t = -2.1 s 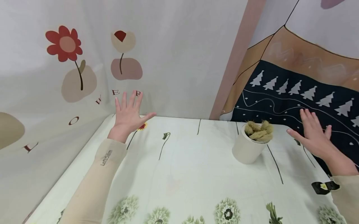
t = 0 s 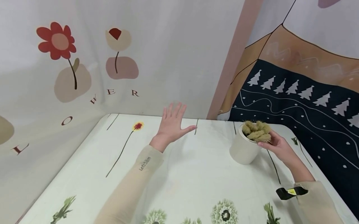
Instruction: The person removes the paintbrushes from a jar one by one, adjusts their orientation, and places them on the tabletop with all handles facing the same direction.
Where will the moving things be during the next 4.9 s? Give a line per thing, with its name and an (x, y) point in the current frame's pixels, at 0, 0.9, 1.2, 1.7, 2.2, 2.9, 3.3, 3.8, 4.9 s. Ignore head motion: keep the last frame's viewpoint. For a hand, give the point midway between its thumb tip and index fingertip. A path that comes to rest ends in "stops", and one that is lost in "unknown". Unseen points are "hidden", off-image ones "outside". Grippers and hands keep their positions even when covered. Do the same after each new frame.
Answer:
left hand: (186, 116) (206, 118) (213, 119) (224, 122) (232, 124) (241, 128) stops

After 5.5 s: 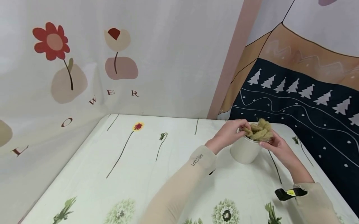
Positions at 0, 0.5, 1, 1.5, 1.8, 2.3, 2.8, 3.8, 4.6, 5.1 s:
narrow orange-handled paintbrush: hidden hidden hidden hidden hidden hidden (250, 130) (246, 123) (246, 118) (238, 115)
left hand: (244, 132) (243, 128) (244, 133) (249, 134) (249, 131) (245, 131) (246, 130) (243, 119) (239, 107) (231, 103)

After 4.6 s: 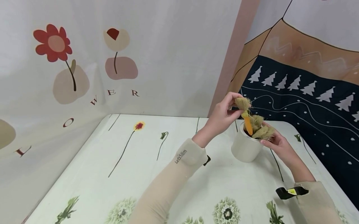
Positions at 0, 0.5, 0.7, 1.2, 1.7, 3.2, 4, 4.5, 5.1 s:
narrow orange-handled paintbrush: (246, 116) (238, 113) (233, 113) (219, 112) (205, 112) (168, 119) (132, 122) (112, 128) (101, 138)
left hand: (239, 105) (230, 101) (224, 101) (211, 98) (197, 99) (159, 104) (125, 109) (107, 115) (97, 124)

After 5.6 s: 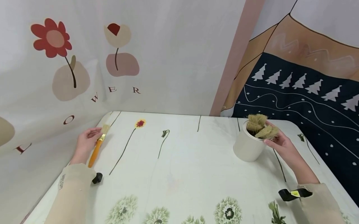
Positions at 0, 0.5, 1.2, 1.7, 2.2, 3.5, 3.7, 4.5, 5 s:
left hand: (96, 130) (95, 135) (93, 136) (92, 136) (92, 136) (102, 131) (106, 130) (130, 124) (148, 119)

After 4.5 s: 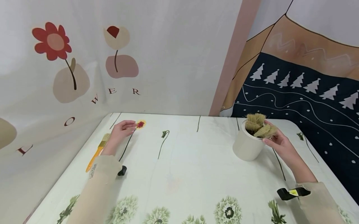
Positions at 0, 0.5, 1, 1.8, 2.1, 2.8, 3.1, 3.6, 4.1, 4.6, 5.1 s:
left hand: (129, 125) (148, 119) (169, 115) (205, 114) (218, 116) (241, 124) (243, 125) (249, 128) (248, 128) (249, 124) (248, 120)

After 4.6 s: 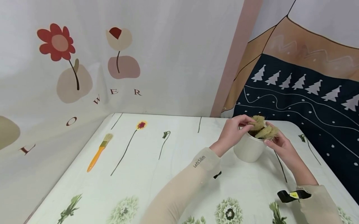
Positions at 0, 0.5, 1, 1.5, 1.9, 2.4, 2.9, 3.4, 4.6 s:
wide orange-handled paintbrush: (257, 126) (255, 126) (252, 124) (248, 119) (243, 116) (227, 115) (207, 113) (189, 114) (147, 118)
left hand: (251, 125) (249, 121) (244, 116) (240, 108) (232, 104) (216, 102) (196, 99) (176, 99) (133, 102)

